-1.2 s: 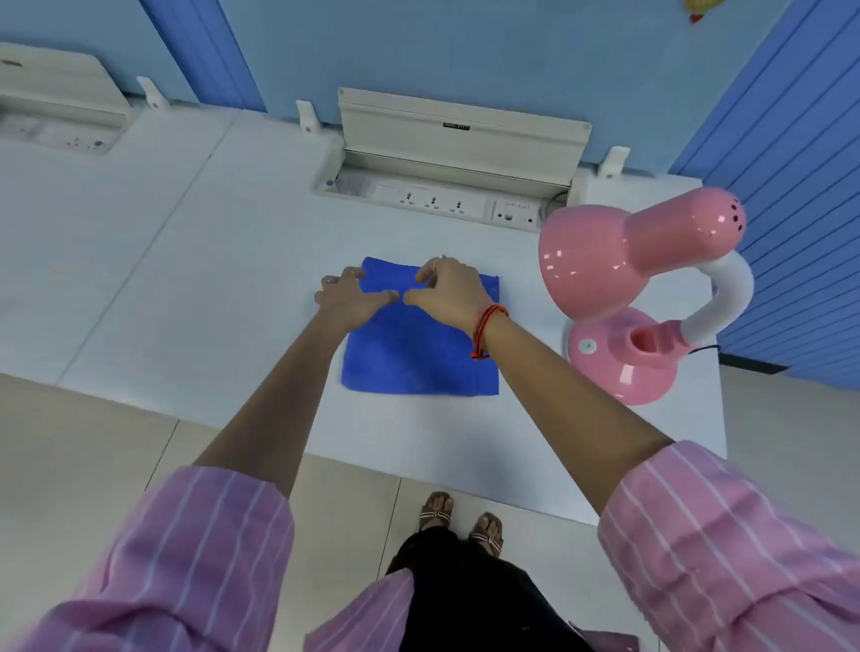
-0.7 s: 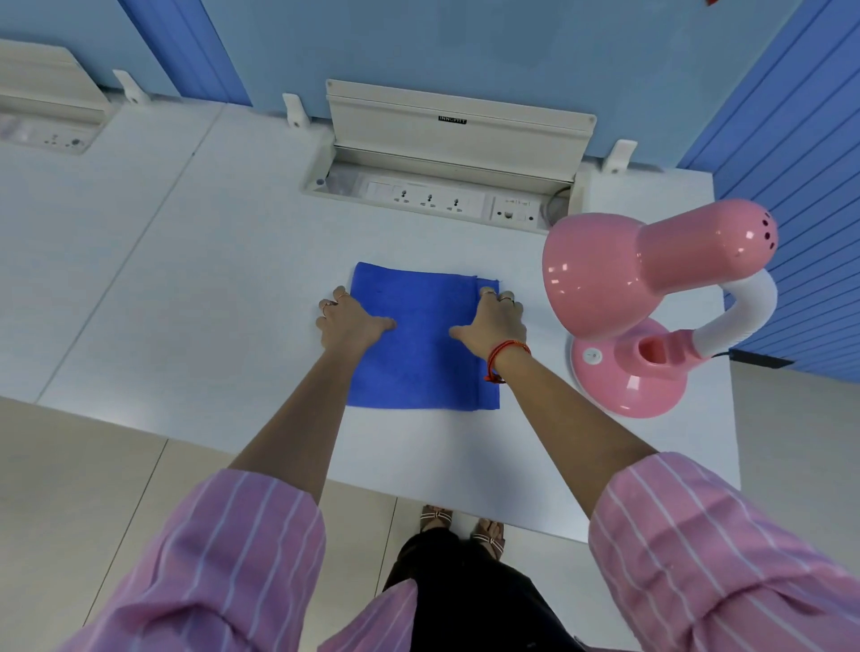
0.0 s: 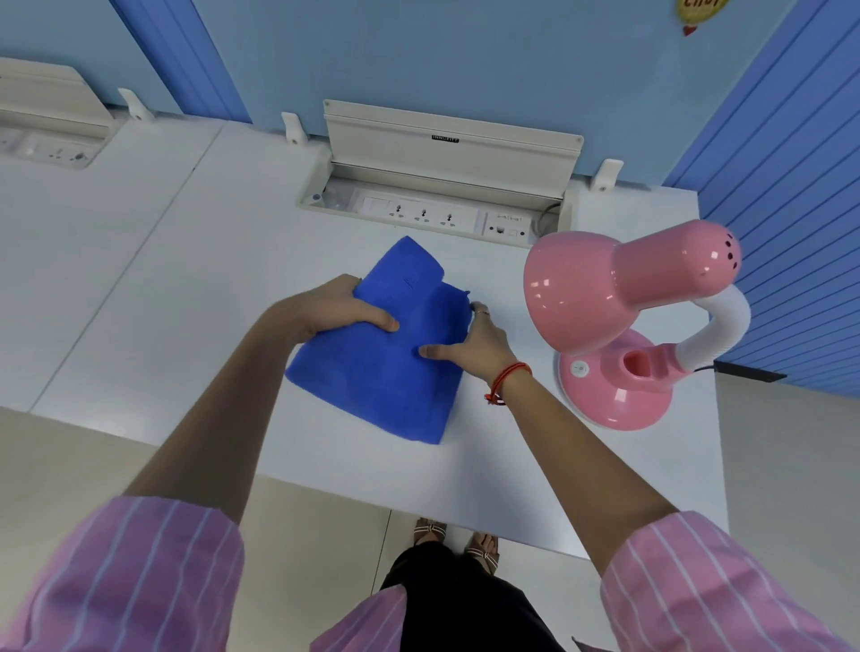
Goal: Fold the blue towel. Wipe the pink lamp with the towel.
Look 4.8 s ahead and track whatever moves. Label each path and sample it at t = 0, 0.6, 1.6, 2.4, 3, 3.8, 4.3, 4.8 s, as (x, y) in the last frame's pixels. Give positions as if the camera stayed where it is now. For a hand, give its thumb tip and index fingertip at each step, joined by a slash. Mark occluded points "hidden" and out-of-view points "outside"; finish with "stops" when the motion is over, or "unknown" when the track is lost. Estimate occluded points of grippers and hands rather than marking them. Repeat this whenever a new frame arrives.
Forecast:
blue towel: (387, 347) (428, 353) hidden (834, 397) (714, 162) (678, 214) (636, 270) (667, 384)
left hand: (402, 329)/(398, 319) (417, 342)/(419, 327) (552, 245)/(556, 269) (547, 219)/(539, 245) (542, 233)/(553, 247) (546, 243)/(562, 255) (539, 272)/(561, 269) (550, 248)/(567, 258)
right hand: (421, 347)/(470, 302) (423, 367)/(435, 335) unknown

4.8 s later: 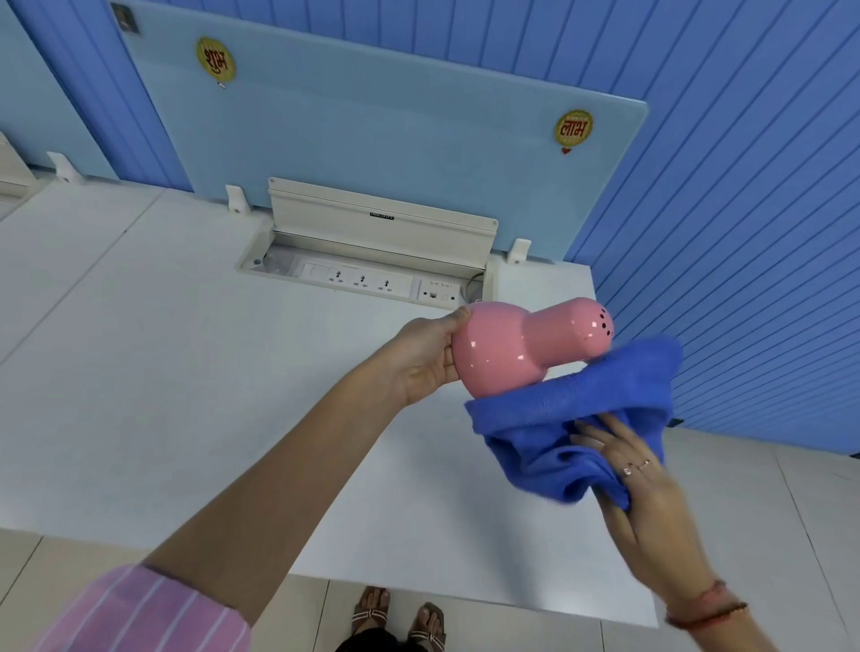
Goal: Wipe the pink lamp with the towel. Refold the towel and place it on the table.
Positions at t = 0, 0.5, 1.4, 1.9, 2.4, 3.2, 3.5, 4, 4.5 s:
blue towel: (571, 419) (509, 445) (612, 491) (557, 493) (489, 455) (448, 430) (427, 474) (371, 478) (374, 394)
left hand: (471, 309)/(487, 318) (473, 309)/(486, 315) (621, 354)/(603, 296) (605, 371)/(603, 304) (599, 373)/(603, 304) (599, 369)/(602, 302) (547, 315)/(536, 264) (325, 408)/(355, 429) (348, 350)/(342, 353)
right hand: (588, 458)/(575, 431) (519, 439)/(506, 426) (546, 468)/(563, 453) (483, 492)/(504, 453) (471, 440)/(487, 411) (482, 420)/(483, 399) (461, 433)/(452, 432) (414, 425)/(404, 416) (420, 376)/(429, 379)

